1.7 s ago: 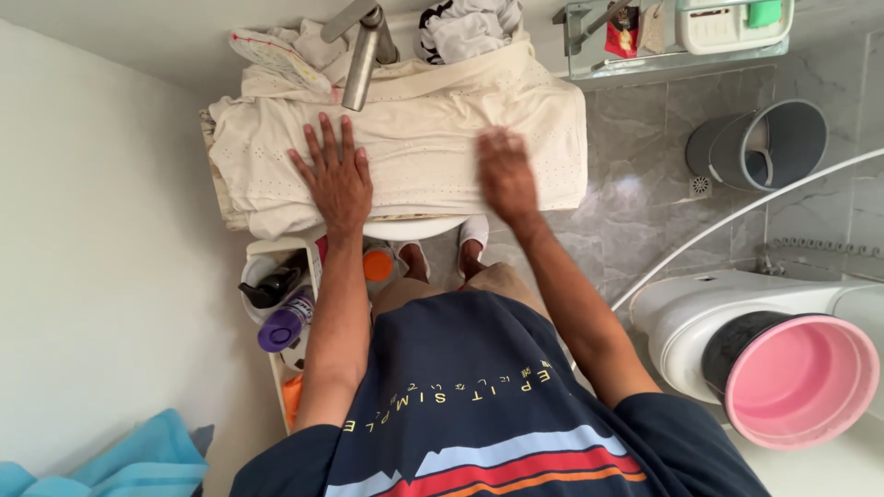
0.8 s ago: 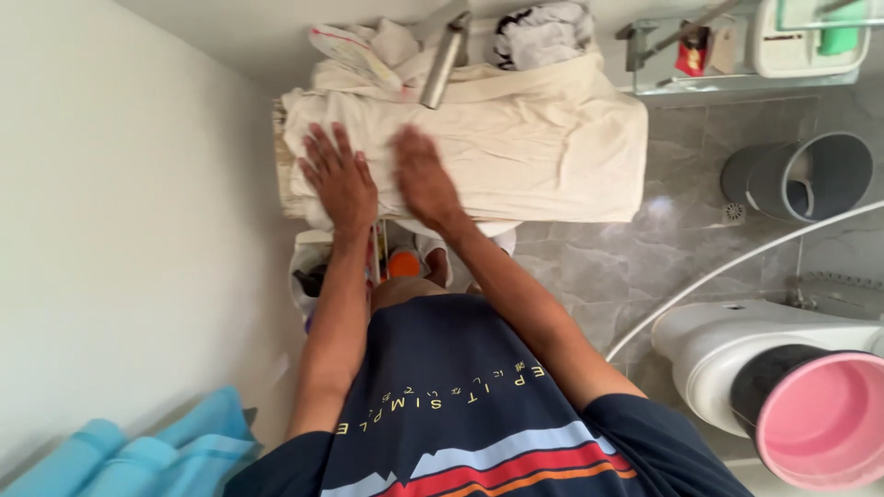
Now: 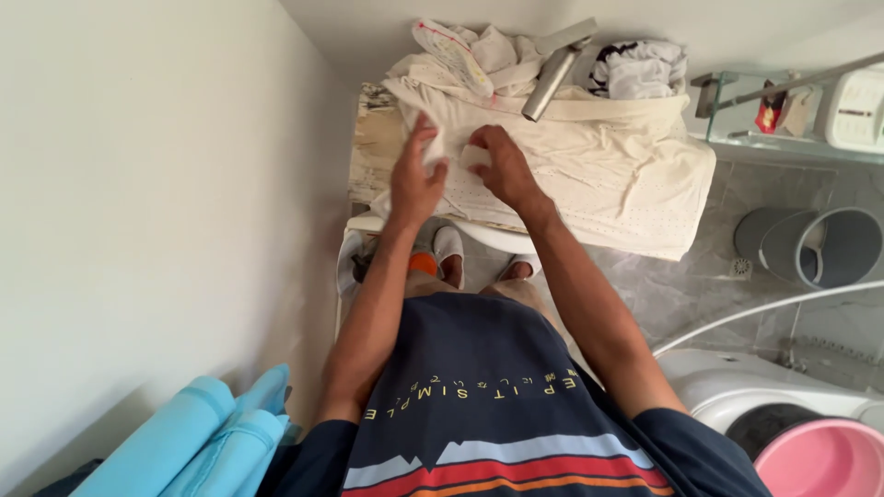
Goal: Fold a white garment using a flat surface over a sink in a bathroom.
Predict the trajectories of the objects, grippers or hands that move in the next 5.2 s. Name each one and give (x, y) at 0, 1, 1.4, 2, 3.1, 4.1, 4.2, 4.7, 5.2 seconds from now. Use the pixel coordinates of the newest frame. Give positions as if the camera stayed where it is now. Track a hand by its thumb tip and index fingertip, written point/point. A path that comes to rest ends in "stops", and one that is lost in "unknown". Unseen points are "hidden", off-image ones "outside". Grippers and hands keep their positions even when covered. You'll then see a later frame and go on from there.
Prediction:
white garment: (546, 168) (550, 170) (548, 161) (522, 167) (483, 151) (530, 158) (529, 156) (531, 155) (522, 155)
cream soap bar: hidden (502, 132) (483, 127) (424, 77) hidden hidden (399, 148) (414, 162) (491, 167)
left hand: (445, 159)/(432, 127) (366, 71)/(369, 83) (374, 83)/(357, 75) (374, 173)/(374, 178) (395, 175)/(398, 173) (365, 94)/(369, 101) (353, 89)/(365, 94) (379, 72)/(403, 79) (370, 91)/(358, 59)
right hand: (471, 171)/(472, 139) (487, 112)/(485, 116) (466, 129)/(458, 124) (416, 85)/(401, 73) (391, 46)/(377, 39) (393, 169)/(403, 142) (380, 154)/(392, 137) (392, 163)/(399, 163) (488, 165)/(485, 153)

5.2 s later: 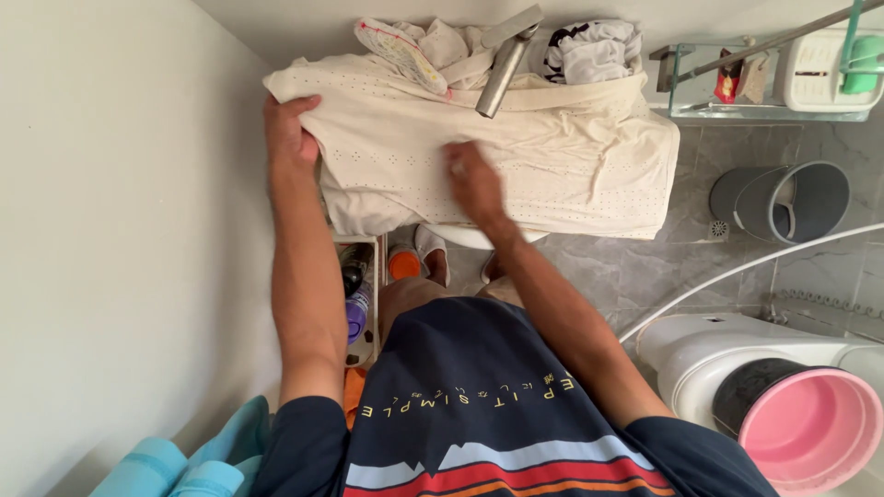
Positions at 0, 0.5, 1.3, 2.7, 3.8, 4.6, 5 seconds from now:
white garment: (483, 149) (489, 158) (487, 156) (486, 152) (493, 165) (500, 166) (508, 161)
cream soap bar: (453, 166) hidden hidden hidden (507, 177) hidden hidden
left hand: (317, 100)/(301, 67) (302, 94)/(291, 86) (315, 117)/(296, 102) (314, 110)/(357, 95) (370, 185)/(325, 152) (412, 180)/(383, 145) (417, 172)/(381, 143)
right hand: (449, 164)/(445, 152) (435, 162)/(432, 143) (384, 158)/(390, 129) (459, 147)/(461, 109) (480, 168)/(497, 134) (514, 177)/(505, 148) (548, 171)/(562, 142)

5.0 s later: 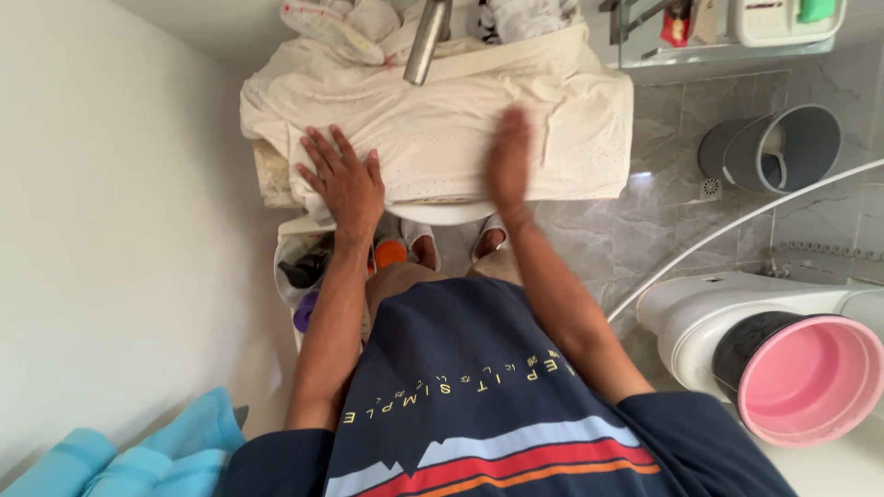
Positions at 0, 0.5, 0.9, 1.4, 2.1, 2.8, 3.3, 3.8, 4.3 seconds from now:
white garment: (439, 124) (451, 129) (451, 129) (451, 129) (460, 121) (452, 136) stops
cream soap bar: hidden hidden (470, 130) (495, 130) (532, 130) stops
black-and-white patterned cloth: (528, 18) (528, 18) (528, 18) (528, 18) (528, 18) (528, 18) (528, 18) (528, 18) outside
left hand: (372, 153)/(331, 126) (362, 121)/(342, 102) outside (449, 15)/(431, 20) (366, 101)/(344, 77) (396, 74)/(368, 37) (432, 22)/outside (428, 94)/(403, 71) (503, 157)/(480, 142)
right hand: (508, 138)/(518, 107) (514, 146)/(516, 110) (469, 124)/(476, 93) (418, 58)/(398, 59) (544, 131)/(551, 98) (513, 135)/(519, 104) (506, 102)/(506, 92) (451, 88)/(444, 87) (513, 13)/outside

